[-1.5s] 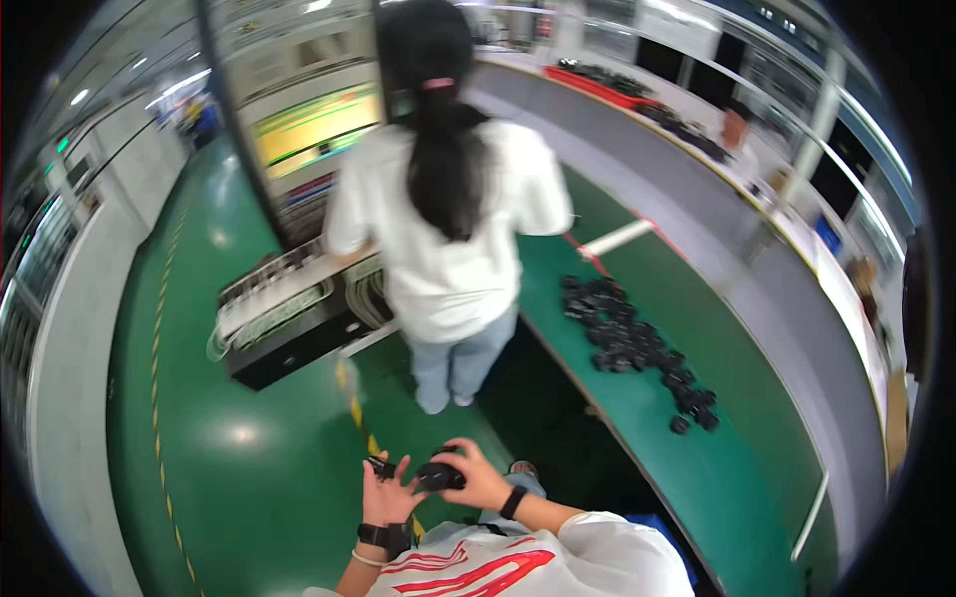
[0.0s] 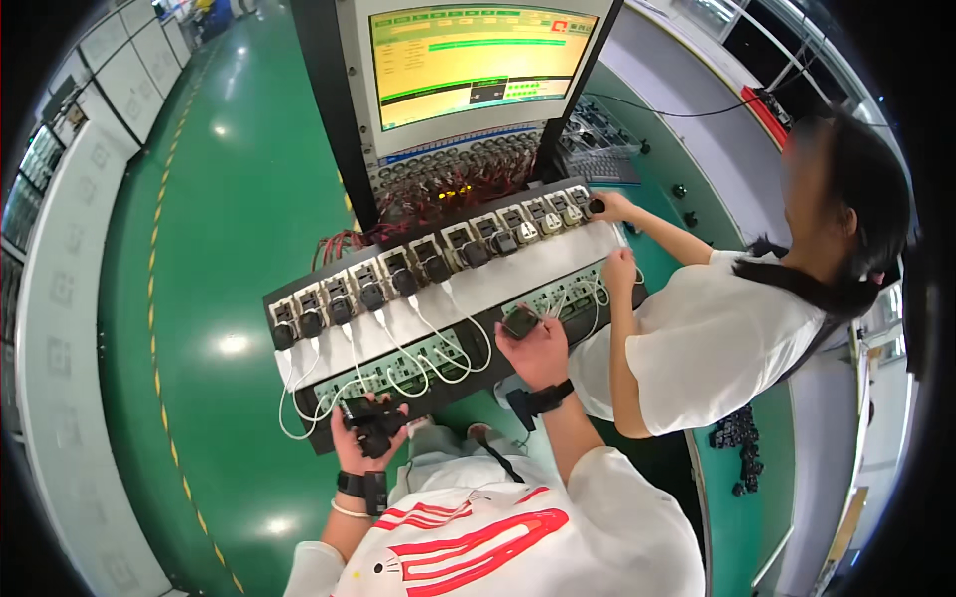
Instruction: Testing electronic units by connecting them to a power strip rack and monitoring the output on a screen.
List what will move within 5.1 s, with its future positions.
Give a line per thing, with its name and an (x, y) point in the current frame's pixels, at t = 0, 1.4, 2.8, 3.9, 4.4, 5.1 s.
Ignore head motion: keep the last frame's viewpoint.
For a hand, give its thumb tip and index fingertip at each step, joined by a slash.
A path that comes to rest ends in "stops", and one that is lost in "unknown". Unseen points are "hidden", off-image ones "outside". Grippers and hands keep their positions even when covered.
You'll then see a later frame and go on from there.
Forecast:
bunch of black power adapters: (373, 424) (390, 317) (409, 328) (321, 274) (346, 275) (340, 282)
black power adapter: (520, 321) (548, 210) stops
black power adapter: hidden hidden (580, 228) (554, 224) stops
white USB cable: hidden hidden (529, 351) (529, 351) (526, 333) (507, 322)
left hand: (332, 407)/(369, 399) (351, 317)/(388, 297) (377, 328)/(411, 323) (334, 286)/(310, 273) (351, 289)/(345, 272) (477, 256)/(470, 248)
right hand: (542, 313)/(520, 305) (458, 291)/(454, 252) (587, 233)/(585, 220) (548, 214)/(564, 221) (524, 351)/(530, 334) (507, 269)/(496, 281)

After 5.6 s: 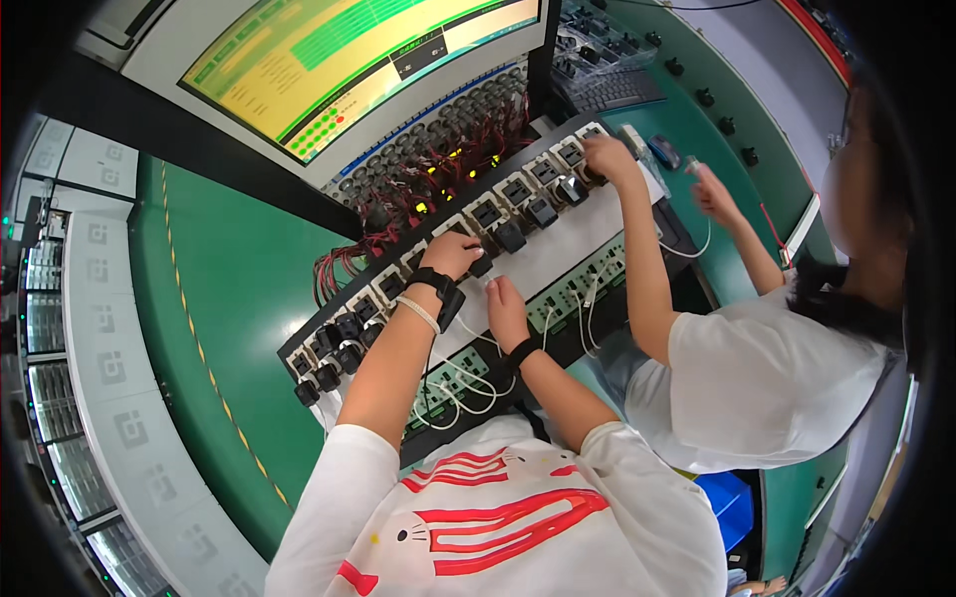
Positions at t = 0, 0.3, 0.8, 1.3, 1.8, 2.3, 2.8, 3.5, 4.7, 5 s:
white USB cable: (496, 298) (493, 295) (508, 335) stops
white USB cable: hidden hidden (569, 297) (579, 371) (527, 268) (527, 270) (524, 303) stops
white USB cable: hidden hidden hidden hidden hidden hidden (590, 313) (575, 282) (554, 252) (547, 249)
left hand: (480, 253)/(477, 244) (479, 253)/(476, 243) (478, 253)/(475, 242) (510, 235)/(504, 214) (509, 235)/(504, 217) (509, 238)/(504, 221) (507, 234)/(504, 217) (542, 208)/(533, 192) stops
right hand: (491, 281)/(491, 290) (490, 279)/(490, 288) (549, 288)/(562, 276) (563, 367)/(560, 364) (524, 255)/(518, 270) (527, 257)/(519, 273) (522, 259)/(521, 270) (566, 326)/(569, 310) (554, 237)/(550, 248) (549, 230)/(547, 242)

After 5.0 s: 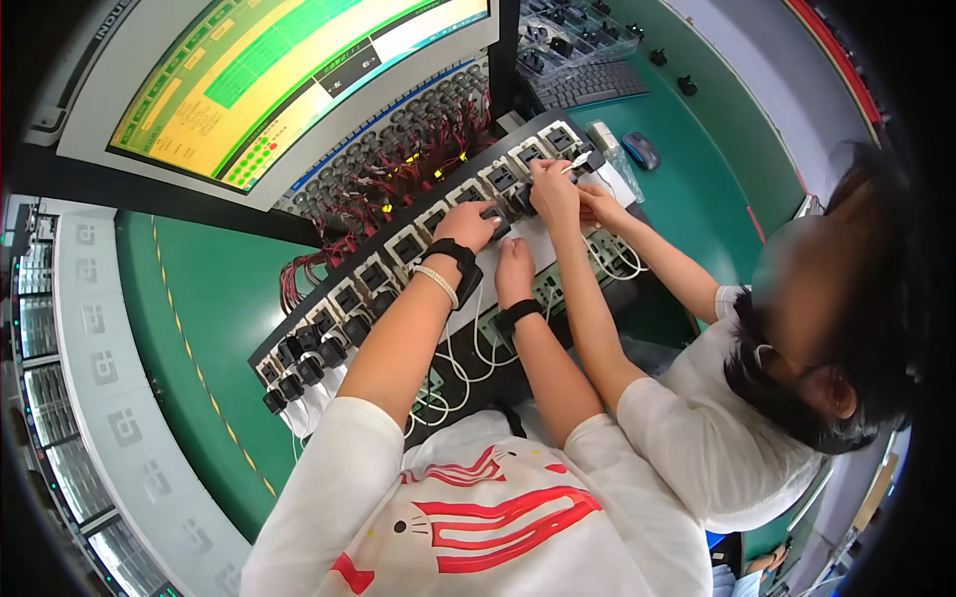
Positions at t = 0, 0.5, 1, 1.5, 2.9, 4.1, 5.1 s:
black power adapter: (357, 330) (357, 330) (367, 425) (374, 482) (381, 339) stops
black power adapter: (332, 352) (332, 352) (332, 352) (332, 352) (358, 396) (375, 411) (375, 411)
black power adapter: (311, 370) (311, 370) (311, 370) (311, 370) (311, 370) (311, 369) (357, 376)
white USB cable: (508, 257) (501, 295) stops
white USB cable: hidden (410, 390) (385, 431) (401, 448) hidden (415, 404) (415, 404)
white USB cable: hidden hidden (345, 387) (345, 387) (382, 413) (389, 395) hidden
white USB cable: hidden (330, 412) (330, 412) (330, 412) (330, 412) (330, 412) (423, 410)
left hand: (498, 221)/(494, 205) (398, 414)/(395, 393) (368, 447)/(364, 404) (368, 488)/(369, 471) (360, 414)/(356, 398) (322, 389)/(331, 372) (321, 383)/(330, 365)
right hand: (509, 238)/(508, 250) (389, 327)/(393, 311) (370, 433)/(372, 402) (377, 485)/(385, 483) (362, 408)/(367, 401) (368, 413)/(366, 381) (416, 392)/(414, 384)

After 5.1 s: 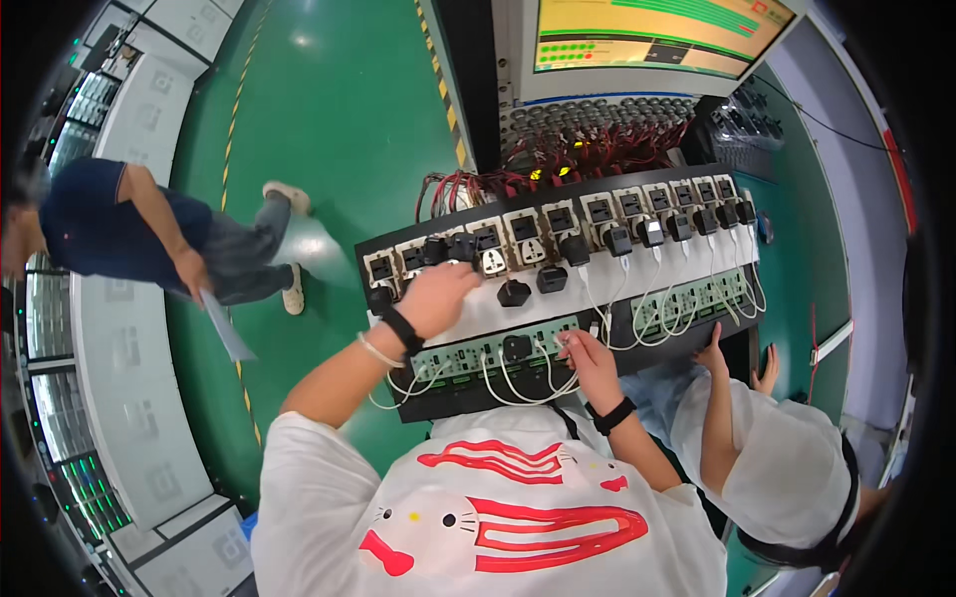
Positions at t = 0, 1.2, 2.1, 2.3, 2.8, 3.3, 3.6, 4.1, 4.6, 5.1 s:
black power adapter: (421, 287) (471, 382) (466, 351) stops
black power adapter: (379, 300) (379, 300) (384, 297) (383, 298) (440, 392) (468, 323) (472, 330) hidden hidden hidden
black power adapter: (575, 251) (575, 251) (575, 251) (575, 251) (575, 251) (575, 251) (575, 251) (583, 254) (512, 307) (472, 409)
white USB cable: (565, 363) (545, 359) hidden hidden hidden hidden hidden hidden hidden hidden
white USB cable: (400, 382) (481, 387) (542, 364) (504, 381) hidden hidden hidden hidden hidden hidden
white USB cable: (373, 400) (373, 400) (373, 400) (373, 400) (447, 406) (482, 381) (478, 394) (482, 387) stops
white USB cable: (599, 313) (599, 313) (599, 313) (599, 313) (599, 313) (599, 313) (599, 313) (599, 313) (536, 370) (534, 400)
left hand: (453, 299)/(474, 285) (464, 393)/(467, 371) (387, 304)/(407, 292) (373, 309)/(394, 296) (431, 397)/(438, 377) (473, 337)/(478, 312) (508, 276)/(520, 266) (574, 262)/(587, 252) (524, 360)/(531, 341) (464, 414)/(469, 394)
right hand: (572, 341)/(564, 334) (481, 380)/(480, 379) (536, 351)/(530, 346) (515, 354)/(518, 326) (454, 394)/(457, 390) (498, 364)/(495, 349) (493, 380)/(494, 360) (542, 372)/(545, 347) (541, 363)/(540, 346) (486, 412)/(490, 409)

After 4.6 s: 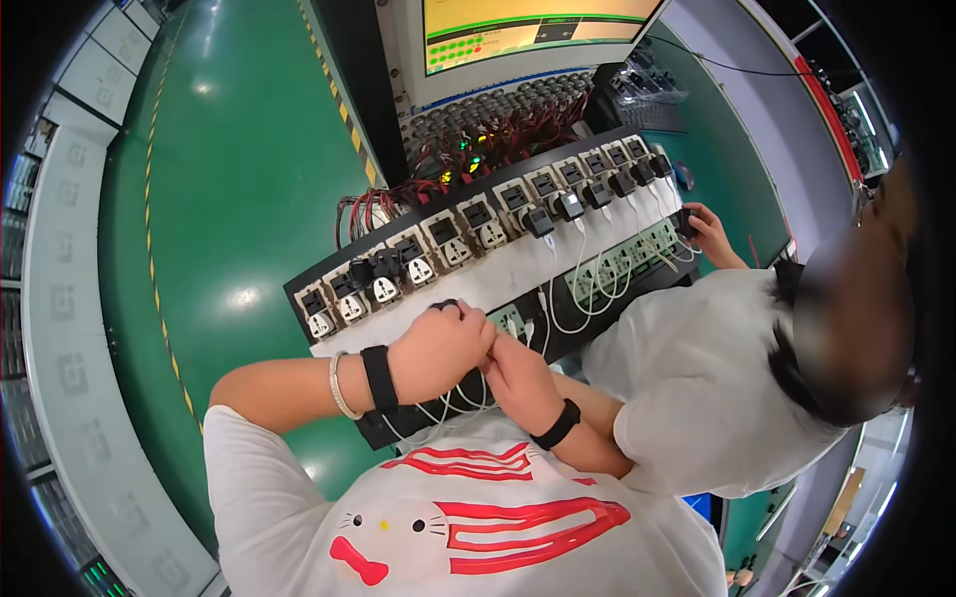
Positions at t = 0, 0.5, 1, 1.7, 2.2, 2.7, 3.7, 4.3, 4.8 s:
black power adapter: (447, 310) (433, 417) (305, 406) (304, 351) (321, 333) hidden hidden hidden (316, 335)
black power adapter: hidden hidden hidden hidden hidden hidden (389, 261) (420, 288) (425, 282)
white USB cable: (487, 366) (493, 394) (555, 389) (552, 331) (511, 373) hidden hidden hidden hidden
left hand: (472, 359)/(474, 338) (427, 426)/(426, 405) (318, 413)/(318, 399) (318, 351)/(296, 333) (325, 346)/(318, 308) (370, 296)/(358, 257) (355, 326)/(346, 291) (355, 333)/(358, 294) (407, 381)/(401, 353)
right hand: (490, 357)/(484, 341) (449, 418)/(451, 414) (551, 344)/(548, 363) (537, 341)/(541, 314) (496, 355)/(490, 338) (463, 408)/(463, 405) (389, 270)/(397, 244) (428, 276)/(418, 264) (410, 284)/(419, 265)

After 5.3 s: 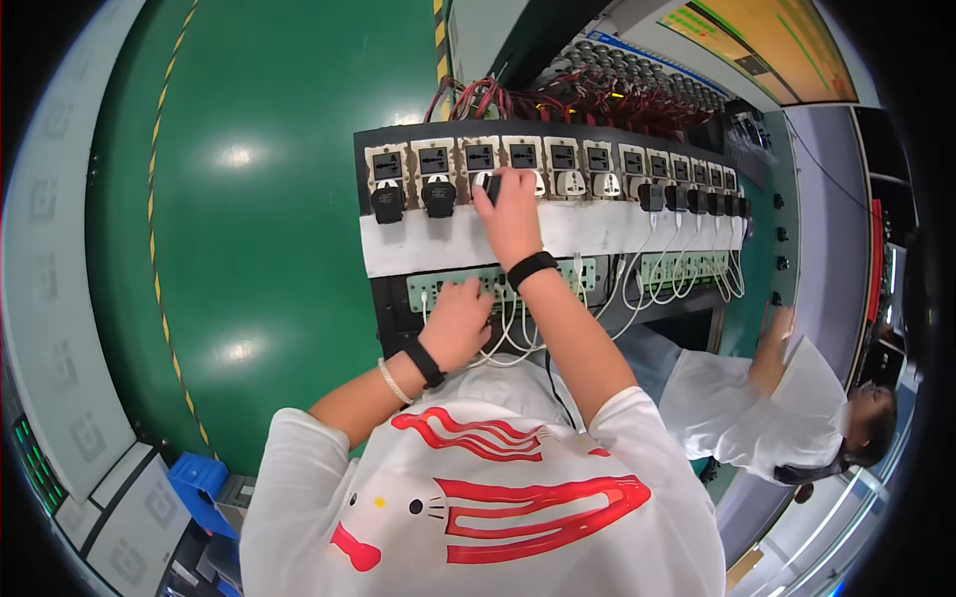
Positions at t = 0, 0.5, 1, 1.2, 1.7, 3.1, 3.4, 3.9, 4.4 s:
black power adapter: hidden (431, 339) (573, 439) (629, 441) (749, 337) (651, 469) (642, 470) (529, 422) (561, 189)
left hand: (484, 331)/(483, 310) (441, 340)/(429, 317) (568, 438)/(562, 436) (631, 420)/(627, 427) (750, 327)/(747, 323) (652, 461)/(642, 460) (641, 459)/(625, 460) (419, 432)/(417, 415) (345, 410)/(355, 402)
right hand: (477, 193)/(496, 172) (460, 202)/(484, 158) (594, 452)/(590, 436) (634, 475)/(632, 465) (651, 480)/(649, 474) (641, 463)/(648, 461) (627, 470)/(639, 451) (536, 411)/(534, 383) (538, 185)/(556, 176)

